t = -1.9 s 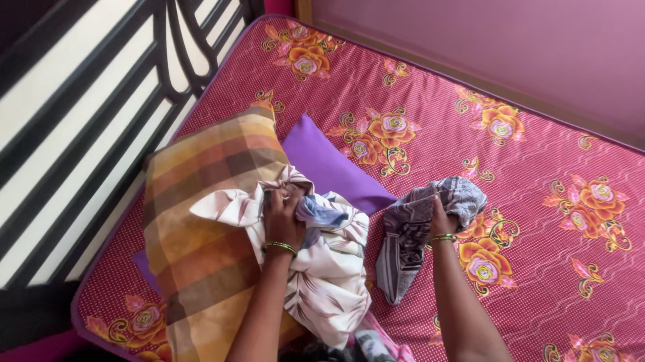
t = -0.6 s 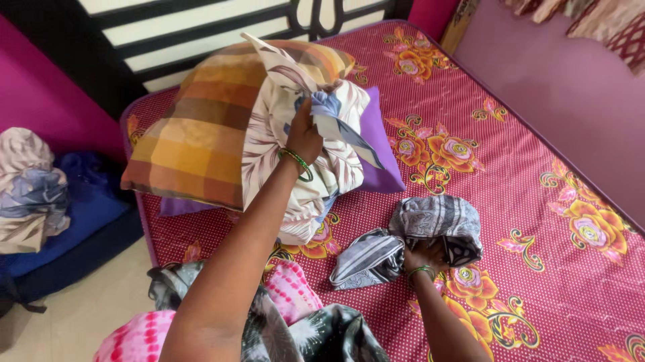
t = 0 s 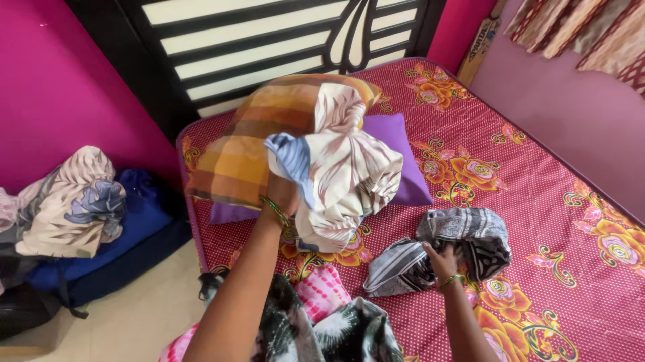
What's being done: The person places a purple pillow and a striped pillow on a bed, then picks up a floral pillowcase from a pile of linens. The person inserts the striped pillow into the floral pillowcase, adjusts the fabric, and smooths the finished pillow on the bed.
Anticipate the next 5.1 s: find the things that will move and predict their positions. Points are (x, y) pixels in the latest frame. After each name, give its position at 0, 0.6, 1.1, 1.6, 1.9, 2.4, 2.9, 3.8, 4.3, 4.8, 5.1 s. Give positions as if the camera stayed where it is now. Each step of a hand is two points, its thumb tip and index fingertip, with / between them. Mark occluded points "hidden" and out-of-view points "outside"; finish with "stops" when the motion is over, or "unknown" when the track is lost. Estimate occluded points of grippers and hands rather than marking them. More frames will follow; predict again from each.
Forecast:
cream floral pillowcase with blue leaves: (338, 173) (327, 186) (391, 198) (349, 206) (336, 207) (314, 225) (299, 212) (370, 186) (365, 214) (350, 245) (369, 258)
left hand: (309, 161)/(311, 157) (258, 174)/(258, 163) (253, 169)/(252, 162) (181, 174)/(174, 162) (227, 191)/(226, 179) (300, 235)/(289, 214) (251, 186)/(263, 169) (267, 174)/(260, 165) (266, 178)/(275, 174) (291, 205)/(311, 193) (322, 238)/(337, 236)
right hand: (420, 241)/(440, 238) (409, 200)/(404, 198) (539, 169)/(555, 138) (435, 162)/(433, 147) (405, 163)/(397, 151) (345, 175)/(322, 161) (360, 198)/(363, 172) (384, 184)/(374, 170) (428, 186)/(420, 178) (367, 201)/(378, 173) (337, 228)/(336, 194)

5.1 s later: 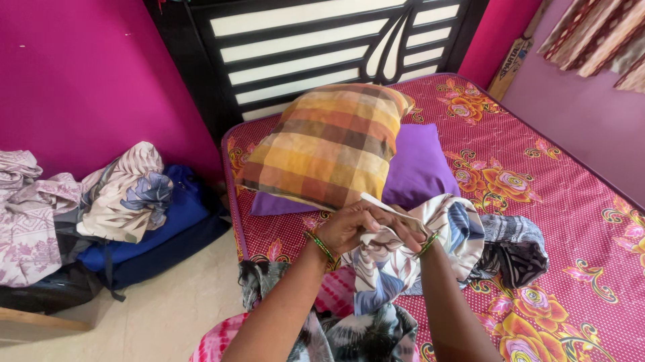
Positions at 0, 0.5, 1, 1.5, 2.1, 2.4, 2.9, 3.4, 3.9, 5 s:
cream floral pillowcase with blue leaves: (413, 246) (438, 228) (431, 227) (352, 210) (350, 215) (353, 210) (339, 219) (332, 238) (360, 237) (366, 232)
left hand: (373, 222)/(387, 220) (338, 173)/(349, 177) (352, 186)/(353, 186) (292, 138)/(297, 142) (350, 206)/(335, 197) (320, 192)/(317, 188) (290, 192)/(285, 194) (249, 227)/(239, 229) (332, 204)/(329, 205) (343, 200)/(346, 198)
right hand: (379, 221)/(377, 190) (431, 207)/(418, 188) (449, 215)/(424, 198) (453, 194)/(406, 186) (412, 188)/(405, 151) (417, 186)/(418, 142) (419, 191)/(430, 172) (410, 243)/(419, 231) (422, 216)/(418, 205) (454, 180)/(450, 177)

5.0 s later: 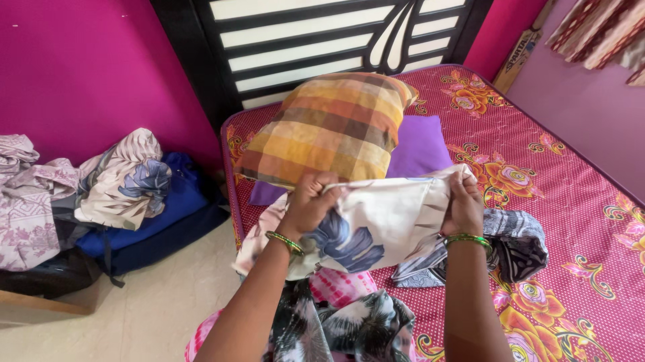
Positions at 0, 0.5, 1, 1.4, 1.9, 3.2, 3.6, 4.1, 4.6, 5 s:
cream floral pillowcase with blue leaves: (368, 223) (375, 227) (321, 227) (315, 235) (288, 177) (298, 188) (302, 196) (323, 262) (311, 276) (289, 286)
left hand: (345, 191)/(348, 188) (325, 222)/(314, 213) (253, 205)/(231, 182) (264, 229)/(249, 200) (271, 167)/(235, 122) (264, 165)/(254, 134) (244, 157)/(249, 140) (236, 240)/(240, 175) (213, 249)/(219, 222) (198, 252)/(236, 233)
right hand: (459, 172)/(455, 169) (496, 169)/(487, 164) (409, 191)/(419, 175) (377, 220)/(380, 205) (371, 125)/(376, 119) (364, 157)/(379, 146) (418, 209)/(428, 210) (489, 290)/(490, 264) (469, 260)/(468, 251) (451, 300)/(451, 284)

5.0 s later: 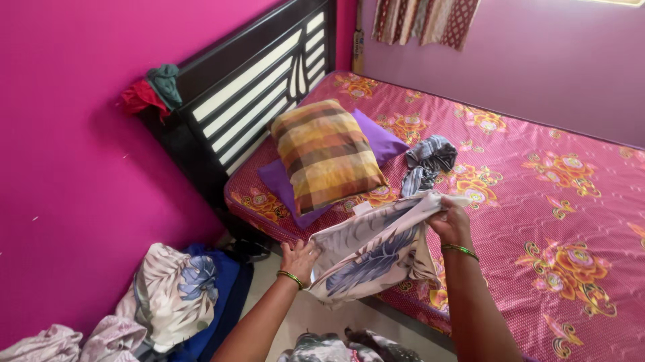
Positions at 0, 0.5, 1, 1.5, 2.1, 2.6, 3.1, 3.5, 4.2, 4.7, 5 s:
cream floral pillowcase with blue leaves: (373, 249) (382, 255) (361, 248) (352, 242) (355, 246) (361, 236) (353, 235) (350, 221) (343, 232) (339, 217) (329, 215)
orange and brown striped pillow: (324, 156) (324, 156) (324, 156) (324, 156) (324, 156) (324, 156) (308, 142) (313, 149) (316, 149) (314, 146) (314, 143)
left hand: (309, 277)/(319, 251) (331, 278)/(324, 257) (323, 253)/(300, 240) (305, 250)/(309, 251) (308, 239)/(304, 250) (309, 239)/(306, 250) (295, 229)/(288, 238) (291, 213)/(296, 218) (305, 231)/(308, 221) (298, 206)/(302, 205) (293, 192)/(295, 193)
right hand: (442, 195)/(436, 189) (452, 218)/(466, 213) (412, 210)/(425, 210) (388, 207)/(391, 202) (390, 208)/(392, 202) (386, 191)/(382, 186) (346, 164)/(350, 153) (289, 206)/(283, 202) (307, 212)/(309, 208) (304, 201)/(306, 203) (330, 193)/(334, 191)

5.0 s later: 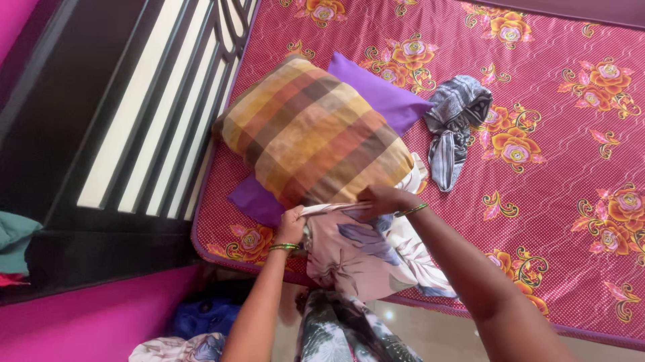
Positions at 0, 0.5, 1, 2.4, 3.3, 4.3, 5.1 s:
cream floral pillowcase with blue leaves: (368, 243) (383, 226) (365, 208) (357, 211) (366, 210) (372, 219) (369, 223)
orange and brown striped pillow: (314, 139) (314, 139) (305, 131) (296, 138) (302, 136) stops
left hand: (304, 216)/(306, 215) (341, 211)/(329, 205) (303, 178)/(302, 180) (319, 188)/(313, 195) (335, 172)/(326, 170) (383, 160)/(378, 140) (373, 173)/(377, 166)
right hand: (365, 216)/(365, 208) (410, 163)/(408, 161) (353, 147)/(358, 131) (332, 169)/(356, 145) (392, 155)/(412, 159) (394, 163)/(399, 164) (374, 93)/(372, 99)

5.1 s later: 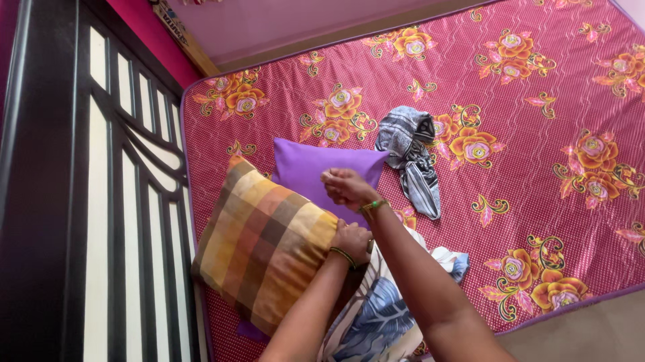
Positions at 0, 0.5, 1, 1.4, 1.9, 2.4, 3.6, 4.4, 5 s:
cream floral pillowcase with blue leaves: (388, 307) (383, 303) (380, 296) (382, 226) (380, 222) (364, 213) (376, 241) (379, 234) (406, 222)
orange and brown striped pillow: (277, 246) (269, 252) (271, 253) (265, 250) (270, 240) (266, 238) (273, 244) (274, 241) (289, 246)
left hand: (366, 252)/(366, 241) (364, 252)/(368, 237) (361, 231)/(360, 234) (331, 188)/(323, 179) (338, 233)/(317, 183) (327, 240)/(319, 208) (331, 281)/(324, 272) (339, 279)/(338, 275) (350, 248)/(354, 248)
right hand: (332, 178)/(332, 183) (367, 239)/(383, 240) (349, 201)/(361, 210) (315, 161)/(325, 169) (331, 187)/(347, 180) (287, 183)/(296, 188) (350, 286)/(359, 277) (365, 296)/(381, 288) (389, 243)/(400, 233)

